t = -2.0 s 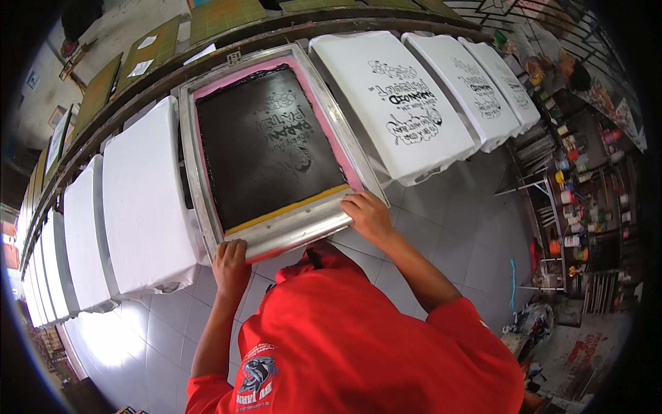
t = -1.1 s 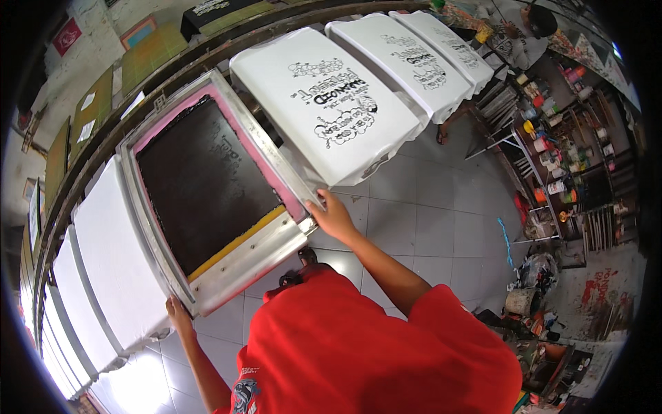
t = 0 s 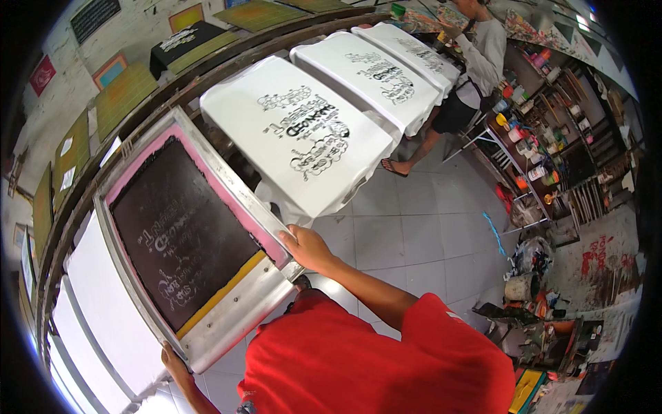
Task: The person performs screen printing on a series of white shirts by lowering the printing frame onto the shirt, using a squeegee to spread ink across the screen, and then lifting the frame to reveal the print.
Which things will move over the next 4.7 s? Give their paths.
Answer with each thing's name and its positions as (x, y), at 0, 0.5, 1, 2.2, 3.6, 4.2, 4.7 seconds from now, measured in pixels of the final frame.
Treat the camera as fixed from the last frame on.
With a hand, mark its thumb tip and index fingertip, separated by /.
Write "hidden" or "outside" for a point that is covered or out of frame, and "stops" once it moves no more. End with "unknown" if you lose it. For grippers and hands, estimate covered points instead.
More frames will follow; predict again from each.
aluminium screen printing frame: (187, 238) (119, 318) (120, 327) (120, 326) (115, 317) (116, 321) (120, 321)
metal squeegee with yellow blade: (234, 308) (171, 381) (165, 380) (164, 379) (158, 368) (160, 373) (165, 370)
left hand: (162, 339)/(173, 337) (128, 397)/(133, 394) (131, 395)/(138, 393) (129, 387)/(137, 387) (124, 379)/(130, 377) (123, 382)/(131, 381) (127, 384)/(133, 382)
right hand: (282, 232)/(291, 232) (184, 330)/(195, 327) (173, 339)/(180, 329) (179, 337)/(191, 337) (173, 329)/(184, 328) (174, 337)/(186, 338) (179, 332)/(190, 331)

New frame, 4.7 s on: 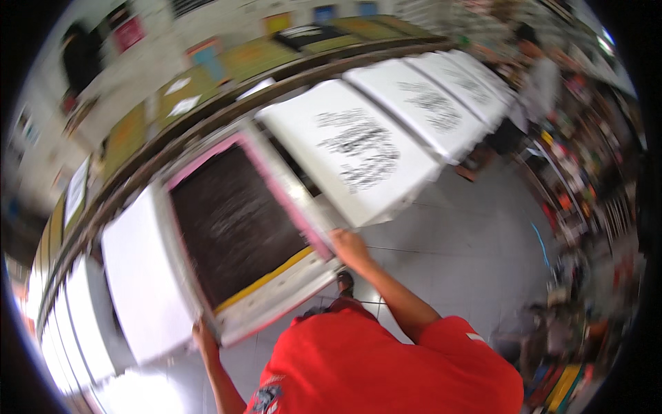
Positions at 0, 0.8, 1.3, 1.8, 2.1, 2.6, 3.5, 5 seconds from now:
left hand: (199, 315)/(205, 317) (204, 309)/(210, 317) (207, 308)/(213, 313) (208, 308)/(213, 310) (208, 308)/(214, 311) (209, 307)/(217, 313) (211, 321)/(218, 325) (231, 316)/(227, 302)
right hand: (331, 233)/(334, 240) (341, 226)/(344, 231) (343, 224)/(349, 234) (341, 224)/(346, 234) (344, 224)/(352, 236) (344, 223)/(350, 233) (351, 235)/(352, 240) (317, 261)/(309, 253)

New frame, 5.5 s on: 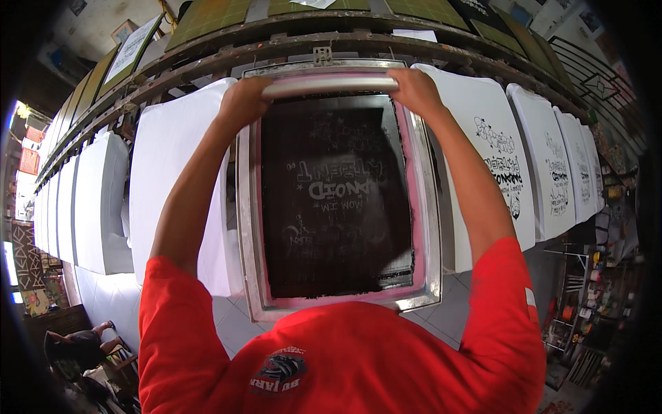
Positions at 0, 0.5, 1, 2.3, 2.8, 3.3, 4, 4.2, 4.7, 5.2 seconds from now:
metal squeegee with yellow blade: (330, 86) (329, 107) (344, 241) (341, 255) (332, 142) (334, 101) (345, 301) (347, 274) (346, 306) (345, 295)
left hand: (267, 99)/(268, 89) (272, 118)/(275, 108) (270, 259)/(270, 246) (278, 271)/(285, 259) (270, 156)/(276, 144) (270, 114)/(268, 102) (286, 318)/(290, 310) (281, 296)/(286, 289) (287, 322)/(289, 313) (287, 315)/(289, 305)
right hand: (391, 91)/(393, 83) (381, 109)/(383, 102) (412, 245)/(419, 231) (409, 248)/(408, 246) (395, 142)/(392, 133) (395, 105)/(403, 91) (410, 298)/(408, 293) (413, 280)/(410, 270) (411, 298)/(410, 296) (409, 292)/(408, 288)

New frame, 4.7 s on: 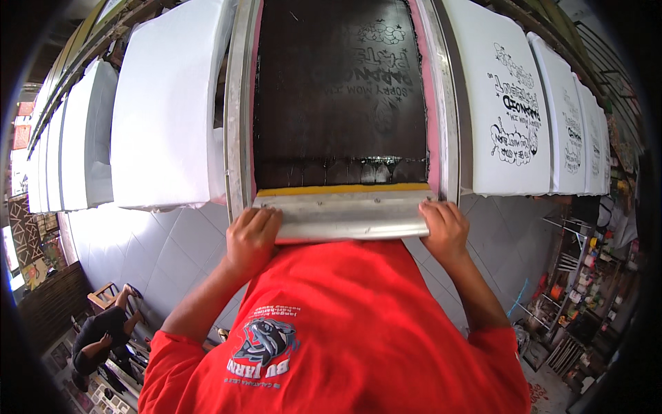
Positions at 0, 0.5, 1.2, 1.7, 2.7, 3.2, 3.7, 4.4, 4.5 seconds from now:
metal squeegee with yellow blade: (348, 214) (346, 200) (344, 141) (344, 33) (357, 185) (349, 193) (347, 194) (336, 211) (332, 212)
left hand: (274, 228)/(277, 216) (275, 220)/(277, 205) (267, 147)/(274, 135) (276, 37)/(280, 27) (268, 204)/(276, 188) (292, 222)/(288, 204) (230, 183)/(213, 178) (199, 184)/(214, 192) (193, 186)/(208, 193)
right hand: (426, 210)/(425, 206) (423, 204)/(423, 197) (424, 137)/(424, 134) (414, 40)/(410, 30) (443, 197)/(442, 181) (409, 215)/(421, 199) (447, 190)/(456, 178) (461, 185)/(451, 189) (459, 186)/(449, 190)

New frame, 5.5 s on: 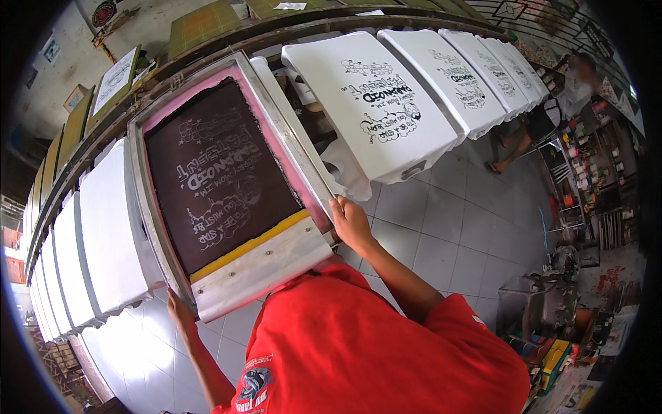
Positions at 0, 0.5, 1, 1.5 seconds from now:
aluminium screen printing frame: (224, 183) (232, 176) (241, 167) (243, 158)
metal squeegee with yellow blade: (261, 266) (266, 257) (273, 245) (272, 232)
left hand: (167, 287)/(177, 286) (174, 276)/(186, 279) (182, 263)/(195, 269) (181, 250)/(194, 259)
right hand: (332, 200)/(335, 206) (343, 196)/(343, 202) (354, 183)/(356, 194) (349, 173)/(352, 182)

